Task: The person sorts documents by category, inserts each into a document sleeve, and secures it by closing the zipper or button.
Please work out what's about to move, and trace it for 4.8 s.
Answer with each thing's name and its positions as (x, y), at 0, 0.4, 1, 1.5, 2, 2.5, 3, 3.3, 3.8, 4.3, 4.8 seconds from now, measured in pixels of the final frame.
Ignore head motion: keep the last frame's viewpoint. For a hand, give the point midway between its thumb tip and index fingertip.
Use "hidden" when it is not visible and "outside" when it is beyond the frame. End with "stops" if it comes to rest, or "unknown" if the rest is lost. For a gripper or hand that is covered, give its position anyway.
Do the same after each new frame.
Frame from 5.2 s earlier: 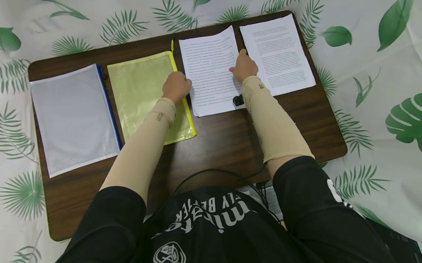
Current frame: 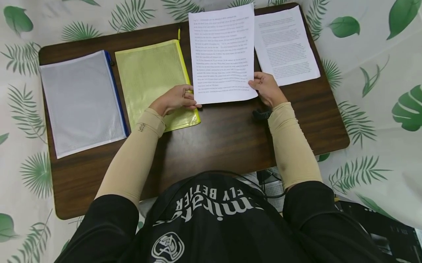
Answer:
stack of printed white papers: (222, 56) (224, 56) (225, 57) (226, 57) (223, 52) (220, 56) (217, 64) (215, 69) (212, 68) stops
left hand: (199, 95) (187, 85) (186, 79) (183, 79) stops
right hand: (249, 79) (252, 80) (252, 81) (252, 80) (248, 77) (246, 80) (246, 86) (245, 88) (242, 86) stops

